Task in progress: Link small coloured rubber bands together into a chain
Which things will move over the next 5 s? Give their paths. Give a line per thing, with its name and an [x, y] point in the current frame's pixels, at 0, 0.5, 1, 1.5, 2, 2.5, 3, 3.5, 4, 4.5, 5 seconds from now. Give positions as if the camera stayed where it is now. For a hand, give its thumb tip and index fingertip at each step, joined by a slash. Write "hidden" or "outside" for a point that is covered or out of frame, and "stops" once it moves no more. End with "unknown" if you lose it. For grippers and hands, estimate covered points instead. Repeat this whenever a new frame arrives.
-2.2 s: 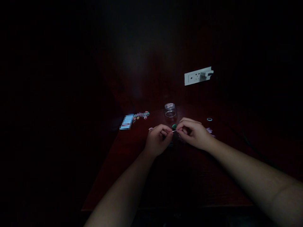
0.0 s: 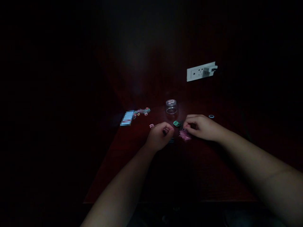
right hand: [186, 128]/[186, 131] [189, 130]/[188, 132] [188, 129]/[188, 131] [189, 128]/[191, 130] [186, 128]/[187, 130] [189, 130]/[186, 132] [190, 131]/[187, 132] [186, 128]/[184, 131] [185, 132]/[183, 135] [185, 133]/[182, 136] [184, 127]/[183, 130]

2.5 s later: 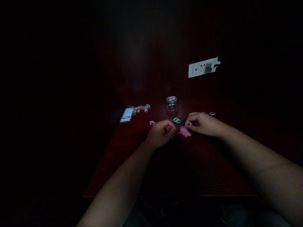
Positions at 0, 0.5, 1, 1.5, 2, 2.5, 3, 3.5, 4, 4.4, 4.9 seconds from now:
thick pink elastic band: hidden hidden hidden hidden hidden hidden hidden hidden [167, 119] [178, 125] [178, 128]
left hand: [175, 129]/[174, 131] [175, 129]/[174, 131] [175, 129]/[174, 131] [175, 128]/[175, 131] [175, 128]/[174, 130] [169, 124]/[169, 126] [144, 117]/[147, 113] [145, 114]/[147, 112] [169, 120]/[167, 118] [178, 126]/[178, 124] [177, 128]/[176, 128]
right hand: [189, 127]/[187, 129] [190, 128]/[187, 129] [186, 125]/[184, 128] [185, 129]/[183, 132] [185, 130]/[183, 133] [185, 124]/[183, 127] [190, 114]/[186, 116] [189, 114]/[186, 116] [179, 125]/[176, 122] [178, 125]/[182, 130] [179, 128]/[186, 132]

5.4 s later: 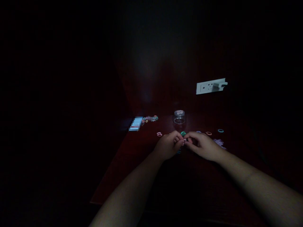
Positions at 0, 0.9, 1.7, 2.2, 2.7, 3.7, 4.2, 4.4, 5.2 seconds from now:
thick pink elastic band: [185, 141] [185, 141] [186, 141] [186, 142] [185, 141] [184, 139] [156, 130] [158, 133] [159, 133]
left hand: [184, 142]/[183, 142] [184, 144]/[187, 139] [185, 143]/[186, 141] [184, 142]/[183, 141] [184, 141]/[182, 141] [184, 140]/[183, 141] [155, 129]/[155, 130] [158, 131]/[158, 131] [160, 135]/[160, 132]
right hand: [185, 142]/[185, 143] [186, 140]/[192, 146] [185, 143]/[192, 147] [185, 145]/[186, 143] [186, 143]/[185, 142] [186, 140]/[187, 143] stops

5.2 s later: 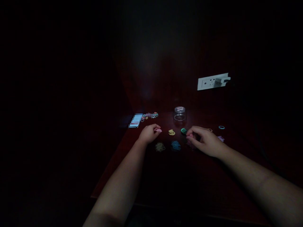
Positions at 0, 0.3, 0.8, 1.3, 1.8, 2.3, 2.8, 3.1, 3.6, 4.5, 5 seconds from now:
left hand: [160, 131]/[160, 129] [161, 131]/[161, 130] [153, 122]/[151, 119] [152, 120]/[149, 118] [152, 119]/[148, 118] [151, 119]/[148, 119] [151, 120]/[150, 120] [151, 120]/[151, 119] [151, 117]/[151, 117] [149, 116]/[149, 115] [171, 128]/[168, 125]

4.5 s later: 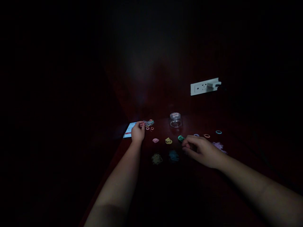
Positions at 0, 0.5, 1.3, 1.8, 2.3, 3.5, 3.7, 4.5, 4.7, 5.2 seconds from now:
thick orange elastic band: hidden [165, 136] [180, 149] [180, 148] [179, 149] [181, 150] [189, 137] [207, 135] stops
left hand: [144, 124]/[144, 123] [166, 138]/[164, 134] [180, 152]/[179, 150] [179, 151]/[178, 151] [178, 150]/[176, 153] [181, 154]/[178, 152] [174, 149]/[173, 149] [159, 139]/[159, 141] [153, 136]/[153, 138] [146, 139]/[147, 135]
right hand: [184, 148]/[185, 150] [183, 149]/[182, 148] [182, 150]/[183, 153] [182, 149]/[182, 151] [182, 149]/[185, 153] [183, 151]/[184, 154] [191, 136]/[192, 139] [206, 136]/[210, 138] [206, 135]/[211, 137] [194, 139]/[206, 145]

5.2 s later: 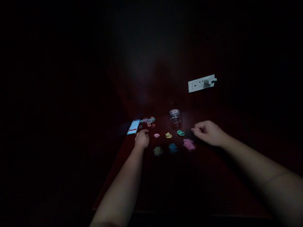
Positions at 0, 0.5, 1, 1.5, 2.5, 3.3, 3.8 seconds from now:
thin pinkish-purple rubber band: hidden hidden [154, 128] [180, 137] [181, 139] stops
left hand: [148, 135]/[149, 131] [152, 131]/[154, 127] [154, 129]/[155, 128] [179, 138]/[181, 136] [179, 140]/[179, 138] stops
right hand: [191, 132]/[202, 136] [187, 148]/[196, 149] [184, 142]/[194, 145] [182, 140]/[183, 142] [182, 140]/[182, 140] [184, 139]/[186, 140] [183, 142]/[184, 143]

